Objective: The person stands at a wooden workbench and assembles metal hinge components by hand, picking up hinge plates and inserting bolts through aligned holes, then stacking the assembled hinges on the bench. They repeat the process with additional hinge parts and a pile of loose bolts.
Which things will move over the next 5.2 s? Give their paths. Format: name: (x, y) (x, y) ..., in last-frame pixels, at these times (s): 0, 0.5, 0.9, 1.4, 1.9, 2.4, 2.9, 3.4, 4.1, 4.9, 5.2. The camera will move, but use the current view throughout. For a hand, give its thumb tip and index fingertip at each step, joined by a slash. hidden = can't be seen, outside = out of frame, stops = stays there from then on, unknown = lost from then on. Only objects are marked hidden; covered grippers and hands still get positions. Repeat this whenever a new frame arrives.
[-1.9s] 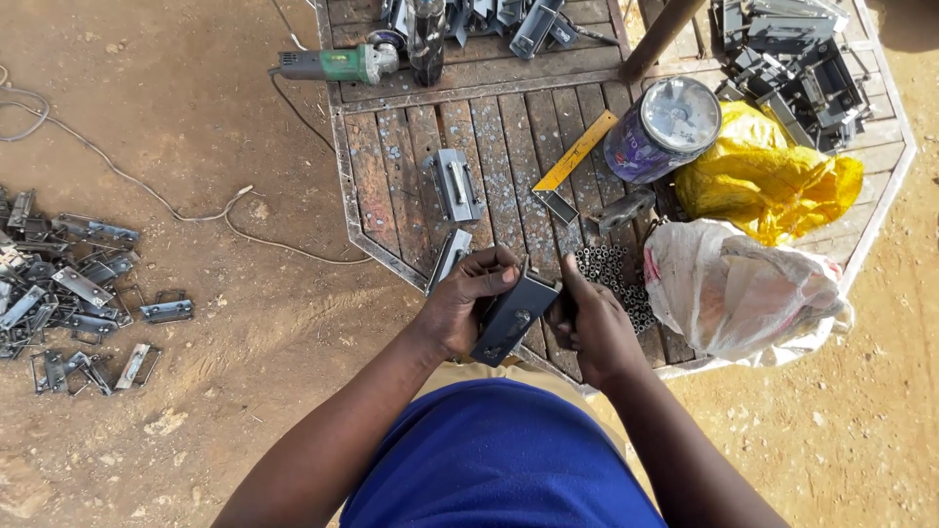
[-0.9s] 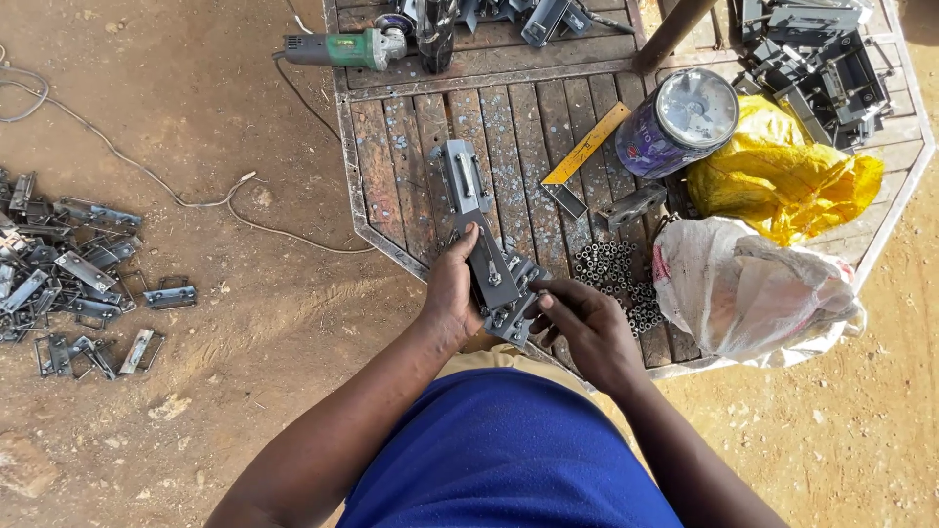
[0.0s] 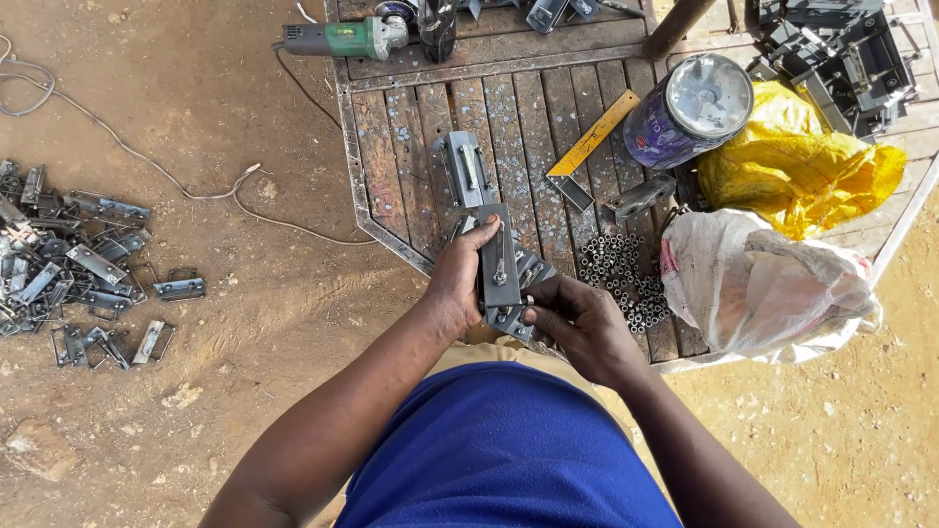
dark gray metal hinge with bolts: (497, 258) (496, 260) (496, 252) (502, 254) (503, 260) (500, 259) (502, 264) (472, 285) (463, 283) (472, 271) (473, 263)
left hand: (502, 225)/(502, 235) (505, 222)/(507, 231) (503, 215)/(503, 225) (509, 222)/(509, 235) (512, 226)/(512, 239) (503, 223)/(503, 233) (509, 229)/(506, 237) (477, 253)/(477, 260) (473, 254)/(461, 258) (488, 239)/(477, 243) (498, 242)/(473, 233)
right hand: (526, 314)/(525, 303) (528, 284)/(537, 338) (533, 298)/(530, 310) (535, 304)/(527, 307) (536, 308)/(524, 316) (538, 296)/(529, 338) (538, 299)/(532, 316) (507, 329)/(509, 324) (497, 319)/(507, 327) (498, 286)/(499, 322) (520, 292)/(510, 315)

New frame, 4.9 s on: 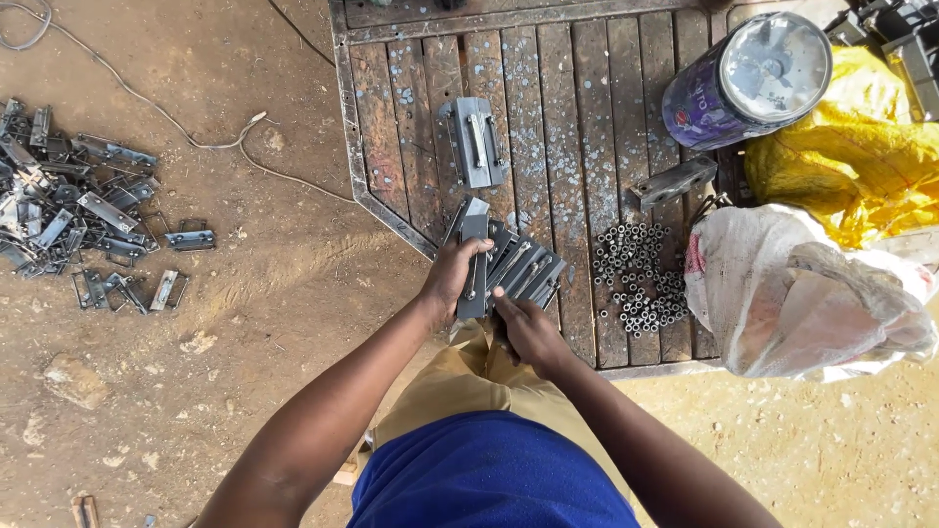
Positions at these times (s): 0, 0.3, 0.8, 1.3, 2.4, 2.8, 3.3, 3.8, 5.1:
dark gray metal hinge with bolts: (472, 267) (474, 257) (475, 247) stops
dark gray metal hinge with bolts: (475, 142) (475, 142) (485, 141) (430, 132) (532, 275) (532, 289) (541, 292) (538, 321) (509, 354)
left hand: (489, 238)/(478, 238) (501, 238)/(476, 224) (495, 148)/(446, 124) (449, 128)/(410, 108) (548, 233)/(541, 232) (553, 252)/(543, 252) (566, 257)/(560, 255) (554, 282)/(556, 281) (550, 333)/(550, 327)
right hand: (497, 291)/(495, 331) (521, 299)/(509, 320) (552, 303)/(543, 323) (627, 343)/(636, 350) (635, 295)/(656, 293) (657, 306)/(661, 306) (658, 293)/(647, 281) (607, 310)/(604, 295) (571, 347)/(563, 327)

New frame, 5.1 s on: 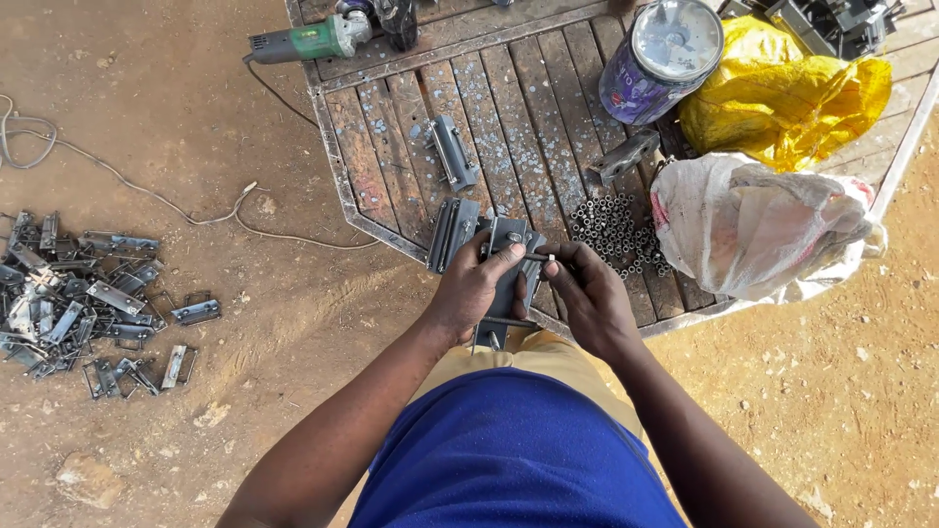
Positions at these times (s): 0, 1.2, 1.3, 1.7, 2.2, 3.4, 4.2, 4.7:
dark gray metal hinge with bolts: (500, 285) (634, 269) (633, 270) (643, 283) (615, 287) (513, 251) (539, 235) (534, 234)
left hand: (527, 246)/(528, 248) (658, 226)/(648, 223) (657, 225)/(637, 224) (670, 239)/(647, 237) (634, 244)/(631, 242) (519, 205)/(521, 212) (545, 178)/(544, 188) (541, 179)/(541, 191)
right hand: (551, 263)/(541, 250) (676, 203)/(657, 259) (674, 235)/(665, 219) (683, 250)/(676, 224) (649, 257)/(646, 248) (591, 234)/(580, 245) (593, 240)/(577, 219) (587, 253)/(579, 234)

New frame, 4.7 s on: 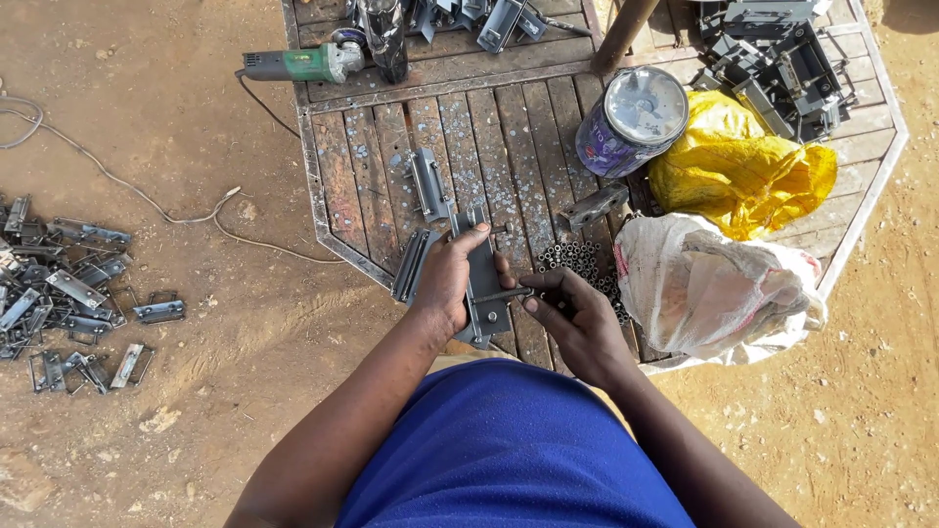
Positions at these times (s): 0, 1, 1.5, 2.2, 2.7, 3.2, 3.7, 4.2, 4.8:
dark gray metal hinge with bolts: (483, 279) (455, 295) (448, 317) (443, 332) (437, 333) (483, 333) (515, 327) (530, 321) (521, 328)
left hand: (492, 227)/(493, 238) (456, 248)/(463, 260) (450, 271)/(452, 280) (447, 281)/(448, 291) (447, 281)/(449, 291) (498, 292)/(509, 304) (528, 281)/(531, 289) (545, 280)/(543, 282) (538, 290)/(538, 292)
right hand: (530, 303)/(524, 283) (556, 286)/(551, 279) (563, 327)/(557, 299) (490, 347)/(481, 328) (478, 349)/(475, 331) (535, 358)/(524, 359) (568, 329)/(573, 374) (585, 328)/(583, 366) (571, 340)/(574, 361)

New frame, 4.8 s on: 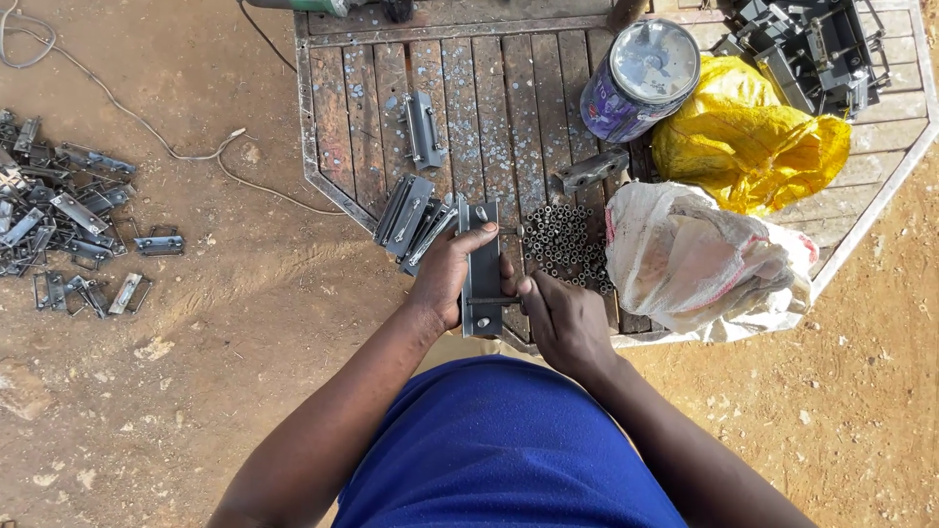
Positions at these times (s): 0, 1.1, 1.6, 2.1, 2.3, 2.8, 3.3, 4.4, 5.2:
dark gray metal hinge with bolts: (481, 268) (476, 280) (482, 295) (462, 318) (456, 319) (465, 304) (438, 284) (420, 327) (456, 286)
left hand: (501, 229)/(503, 234) (488, 238)/(493, 244) (497, 248)/(492, 255) (475, 268)/(471, 277) (468, 269)/(463, 278) (479, 256)/(474, 265) (428, 237)/(435, 245) (413, 283)/(414, 288) (430, 233)/(452, 222)
right hand: (527, 282)/(530, 306) (508, 313)/(509, 290) (563, 297)/(571, 295) (542, 292)/(535, 284) (548, 292)/(549, 289) (562, 266)/(558, 261) (531, 258)/(524, 266) (489, 276)/(497, 278) (480, 265)/(489, 246)

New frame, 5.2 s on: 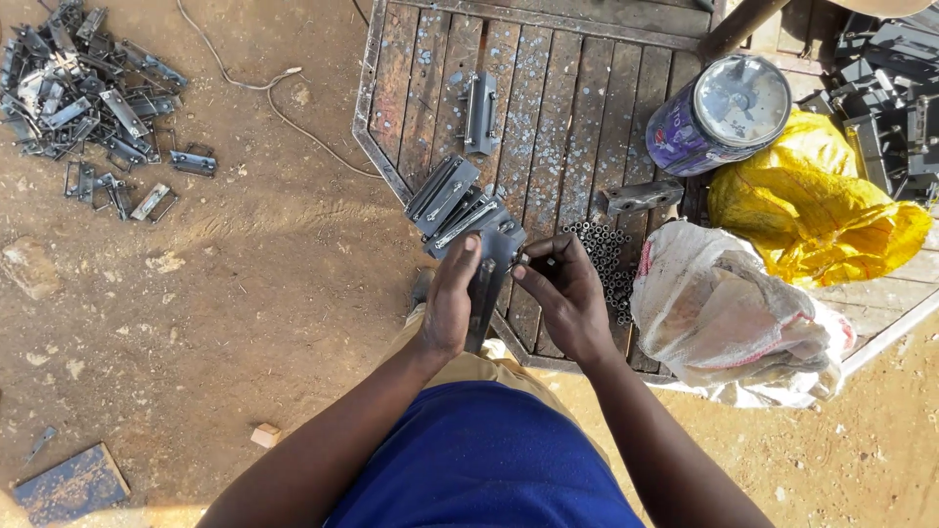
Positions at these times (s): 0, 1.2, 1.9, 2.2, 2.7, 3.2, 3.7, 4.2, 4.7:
dark gray metal hinge with bolts: (486, 286) (462, 263) (458, 270) (459, 268) (469, 281) (473, 286) (479, 289) (482, 292) (489, 290)
left hand: (475, 226)/(497, 219) (474, 211)/(482, 202) (473, 215)/(483, 212) (475, 209)/(487, 217) (482, 222)/(497, 223) (487, 230)/(499, 224) (493, 233)/(507, 228) (497, 236)/(511, 229) (507, 235)/(520, 228)
right hand: (516, 271)/(531, 254) (523, 232)/(514, 240) (521, 242)/(511, 246) (506, 243)/(516, 233) (517, 252)/(528, 245) (564, 244)/(526, 290) (531, 264)/(527, 265) (547, 242)/(533, 275) (559, 243)/(537, 285)

